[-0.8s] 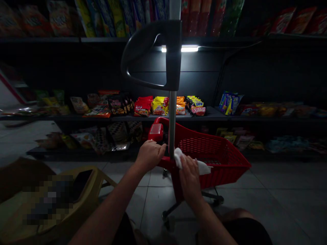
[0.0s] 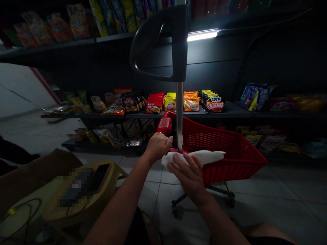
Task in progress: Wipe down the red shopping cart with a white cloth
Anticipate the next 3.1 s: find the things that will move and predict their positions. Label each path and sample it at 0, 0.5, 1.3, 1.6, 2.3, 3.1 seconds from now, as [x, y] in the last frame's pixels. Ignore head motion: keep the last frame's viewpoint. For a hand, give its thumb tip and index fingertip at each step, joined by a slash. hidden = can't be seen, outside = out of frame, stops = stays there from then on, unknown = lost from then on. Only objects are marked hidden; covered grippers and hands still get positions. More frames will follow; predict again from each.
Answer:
red shopping cart: [209, 151] [205, 145] [204, 146] [203, 147] [200, 148] [194, 149]
white cloth: [192, 159] [192, 164] [191, 173] [189, 163] [221, 166] [211, 165]
left hand: [172, 138]/[169, 148] [171, 136]/[168, 146] [170, 137]/[168, 147] [170, 139]/[167, 148] [166, 140]/[163, 149] [160, 142]/[157, 151]
right hand: [181, 169]/[172, 164] [184, 176]/[176, 172] [189, 182]/[182, 175] [184, 173]/[177, 166] [218, 170]/[217, 164] [210, 171]/[208, 164]

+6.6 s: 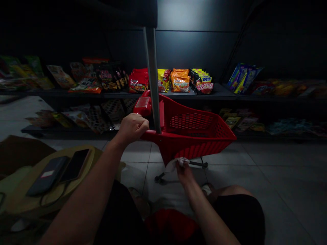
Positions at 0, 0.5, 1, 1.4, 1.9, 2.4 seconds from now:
red shopping cart: [184, 133] [185, 131] [183, 132] [180, 133] stops
white cloth: [179, 163] [178, 133] [187, 143] [199, 145] [210, 147] [174, 145]
left hand: [148, 123]/[145, 132] [145, 124]/[142, 133] [139, 125]/[137, 134] [136, 124]/[134, 133] [134, 123]/[131, 132] [129, 124]/[127, 134]
right hand: [184, 157]/[182, 157] [183, 147]/[176, 136] [172, 145]/[169, 138] [192, 148]/[190, 141] [200, 148]/[200, 143] [170, 151]/[170, 141]

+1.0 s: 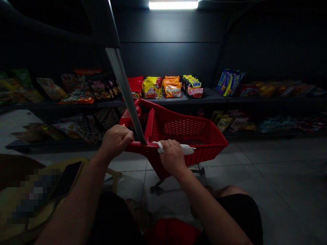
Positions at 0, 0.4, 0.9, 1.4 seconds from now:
white cloth: [179, 148] [191, 148] [201, 150] [167, 151]
left hand: [130, 134]/[128, 143] [126, 133]/[125, 143] [124, 132]/[122, 142] [119, 134]/[118, 143]
right hand: [164, 151]/[161, 144] [185, 152]/[183, 145] [192, 151]/[192, 147] [163, 157]/[163, 147]

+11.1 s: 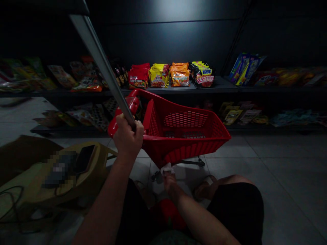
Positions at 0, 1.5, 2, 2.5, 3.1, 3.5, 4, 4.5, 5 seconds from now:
red shopping cart: [176, 131] [177, 127] [176, 127] [179, 129] [182, 133] [173, 131] [168, 128] [157, 130] [155, 131]
white cloth: [167, 169] [175, 146] [180, 140] [212, 143] [148, 143] [204, 149] [194, 149] [193, 162] [183, 164]
left hand: [137, 124]/[131, 117] [140, 120]/[136, 118] [139, 120]/[138, 126] unknown
right hand: [164, 164]/[164, 162] [178, 150]/[174, 146] [181, 143]/[179, 136] [210, 144]/[208, 138] [149, 145]/[146, 137] [202, 150]/[199, 145] [194, 150]/[194, 149] [194, 166]/[191, 161] [186, 166]/[184, 162]

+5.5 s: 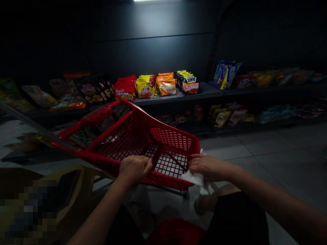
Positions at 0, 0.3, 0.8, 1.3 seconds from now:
white cloth: [196, 178] [196, 151] [195, 166] [188, 190]
left hand: [150, 160]/[146, 165] [149, 158]/[145, 165] [142, 163]/[137, 169] [140, 164]/[135, 171]
right hand: [200, 175]/[194, 174] [196, 156]/[194, 160] [195, 169]/[189, 172] [194, 185]/[186, 188]

